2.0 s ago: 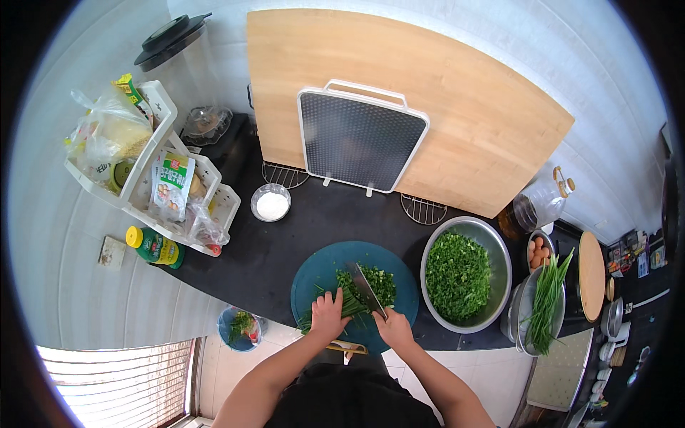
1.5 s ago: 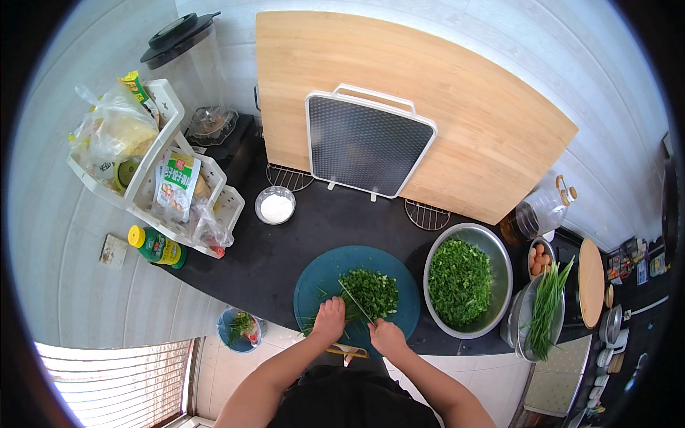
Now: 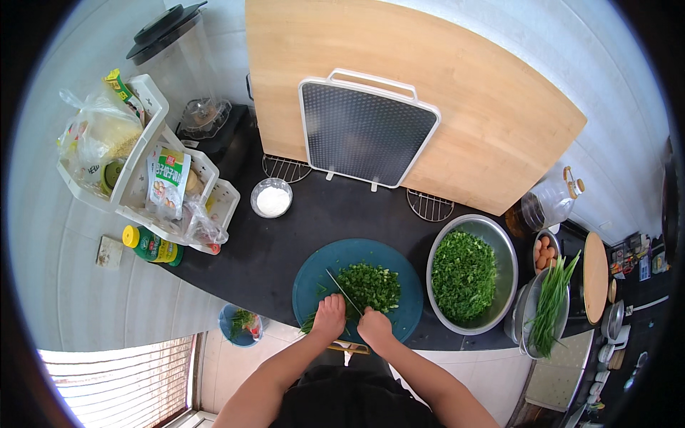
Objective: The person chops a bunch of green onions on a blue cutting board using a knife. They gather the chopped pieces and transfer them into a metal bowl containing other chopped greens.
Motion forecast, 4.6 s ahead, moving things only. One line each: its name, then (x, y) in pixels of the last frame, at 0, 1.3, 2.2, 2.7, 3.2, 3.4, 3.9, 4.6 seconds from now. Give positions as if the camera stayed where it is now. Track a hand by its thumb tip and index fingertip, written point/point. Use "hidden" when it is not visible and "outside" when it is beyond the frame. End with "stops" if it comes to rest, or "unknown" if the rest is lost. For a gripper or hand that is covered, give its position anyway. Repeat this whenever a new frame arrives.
steel kitchen knife: (345, 293) (326, 278) (352, 296) (361, 290) (352, 299) (347, 297) (338, 289) (354, 269)
right hand: (362, 316)/(368, 320) (349, 300)/(352, 302) (364, 321)/(369, 324) (371, 315)/(381, 322) (366, 321)/(377, 328) (362, 319)/(373, 326) (355, 309)/(363, 317) (361, 297)/(368, 304)

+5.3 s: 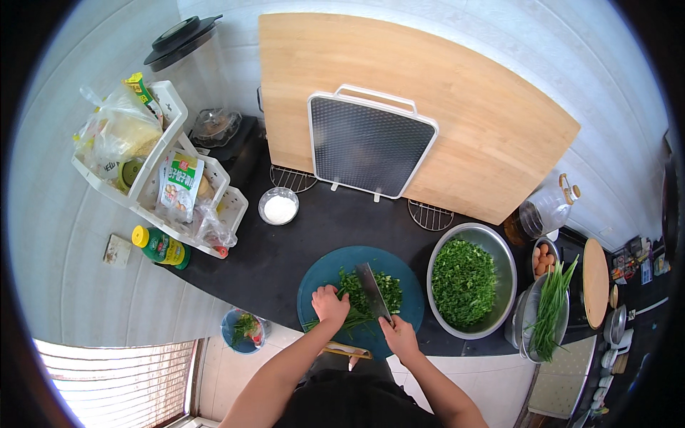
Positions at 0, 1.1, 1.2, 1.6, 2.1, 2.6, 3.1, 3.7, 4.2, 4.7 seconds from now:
steel kitchen knife: (374, 292) (360, 306) (358, 307) (351, 302) (347, 286) (354, 304) (336, 298) (357, 280) (356, 304) (339, 306)
bunch of green onions: (337, 317) (332, 316) (332, 317) (329, 321) (328, 323) (329, 321) (327, 325) (329, 321) (328, 322) (326, 326)
left hand: (344, 295)/(337, 294) (345, 316)/(338, 303) (345, 317)/(338, 304) (345, 318)/(341, 310) (346, 317)/(343, 308) (343, 314)/(342, 305) (342, 316)/(343, 314) (347, 319)/(341, 305) (343, 325)/(339, 307) (342, 323)/(342, 317)
right hand: (382, 319)/(389, 330) (372, 330)/(382, 337) (370, 329)/(380, 336) (366, 325)/(374, 332) (356, 310)/(363, 315) (366, 326)/(375, 332) (355, 319)/(361, 322) (367, 307)/(375, 310) (367, 328)/(375, 334) (361, 328)/(366, 331)

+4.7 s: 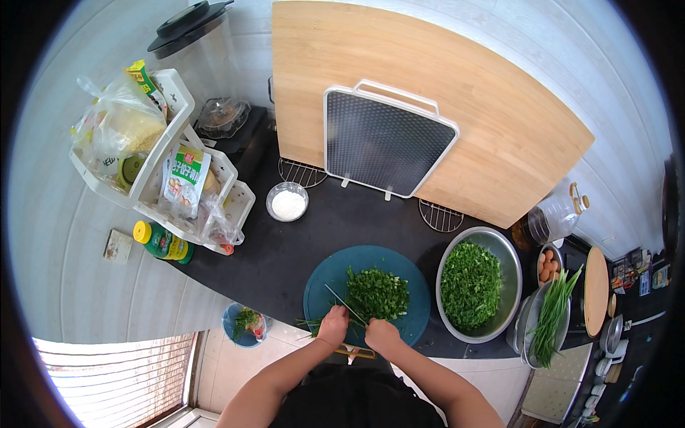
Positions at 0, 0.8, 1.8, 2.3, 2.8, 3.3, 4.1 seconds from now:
steel kitchen knife: (346, 305) (371, 296) (368, 309) (348, 297) (363, 303) (364, 285) (372, 303)
right hand: (367, 327)/(371, 330) (380, 322)/(387, 326) (375, 334)/(381, 339) (362, 320)/(367, 324) (373, 330)/(379, 334) (368, 313)/(373, 316) (380, 327)/(387, 333)

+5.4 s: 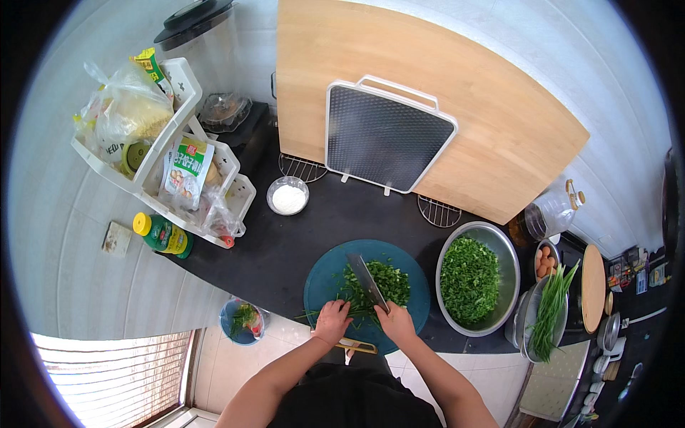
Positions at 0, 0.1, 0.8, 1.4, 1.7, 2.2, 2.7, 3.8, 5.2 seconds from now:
steel kitchen knife: (367, 280) (368, 291) (342, 289) (354, 302) (338, 288) (379, 282) (362, 301) (399, 282) (398, 293)
left hand: (349, 317)/(349, 303) (348, 316)/(349, 303) (345, 318)/(350, 309) (345, 317)/(350, 310) (345, 318)/(351, 310) (350, 309)/(343, 293) (346, 312)/(347, 307) (356, 317)/(363, 312) (357, 317)/(358, 315)
right hand: (377, 307)/(383, 311) (376, 317)/(383, 322) (359, 312)/(365, 317) (367, 325)/(374, 329) (355, 309)/(361, 314) (382, 310)/(386, 313) (374, 325)/(382, 331) (403, 309)/(407, 318) (402, 321)/(404, 326)

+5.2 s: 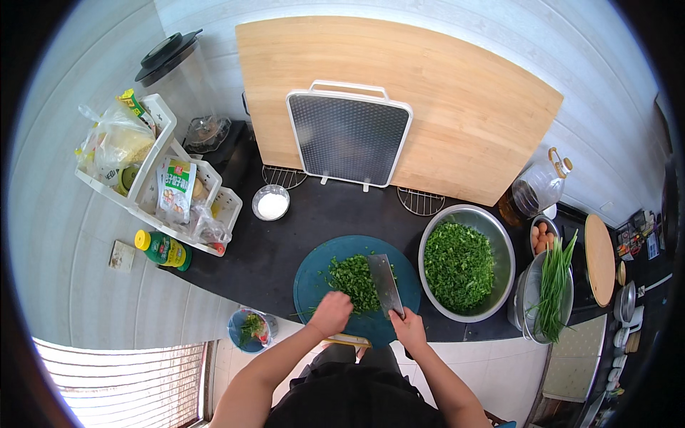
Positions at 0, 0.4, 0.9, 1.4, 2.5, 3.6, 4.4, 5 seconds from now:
steel kitchen knife: (385, 285) (388, 286) (381, 284) (375, 289) (347, 301) (336, 303) (353, 295) (340, 278)
left hand: (347, 312)/(348, 310) (360, 322)/(360, 318) (338, 302)/(336, 297) (346, 313)/(330, 291) (336, 310)/(334, 305) (334, 316)/(338, 310) (338, 309)/(341, 306) (337, 312)/(341, 304)
right hand: (392, 313)/(396, 318) (394, 314)/(399, 322) (388, 312)/(396, 321) (384, 316)/(391, 323) (362, 323)/(372, 326) (356, 323)/(363, 326) (365, 319)/(375, 324) (350, 305)/(357, 308)

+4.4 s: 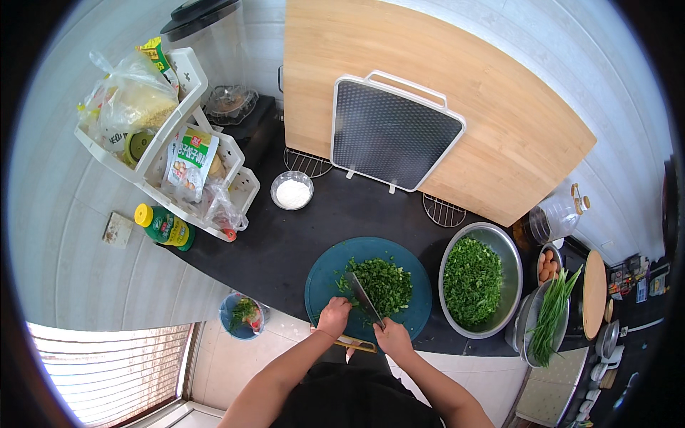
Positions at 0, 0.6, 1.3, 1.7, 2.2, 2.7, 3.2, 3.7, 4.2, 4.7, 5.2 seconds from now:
steel kitchen knife: (365, 299) (353, 278) (334, 294) (354, 289) (332, 293) (360, 292) (351, 304) (353, 275) (348, 300) (348, 276) (349, 304)
left hand: (346, 310)/(350, 307) (345, 313)/(351, 306) (342, 314)/(346, 309) (340, 316)/(346, 307) (339, 316)/(346, 310) (347, 311)/(349, 307) (341, 314)/(342, 309) (341, 315)/(344, 311) (337, 314)/(341, 312) (338, 315)/(342, 312) (333, 313)/(332, 307)
right hand: (375, 324)/(383, 330) (360, 307)/(366, 311) (358, 320)/(360, 319) (362, 317)/(369, 320) (356, 320)/(358, 318) (370, 321)/(378, 325) (363, 327)/(374, 333) (358, 302)/(363, 308) (361, 327)/(369, 332) (353, 304)/(358, 308) (361, 330)/(369, 334)

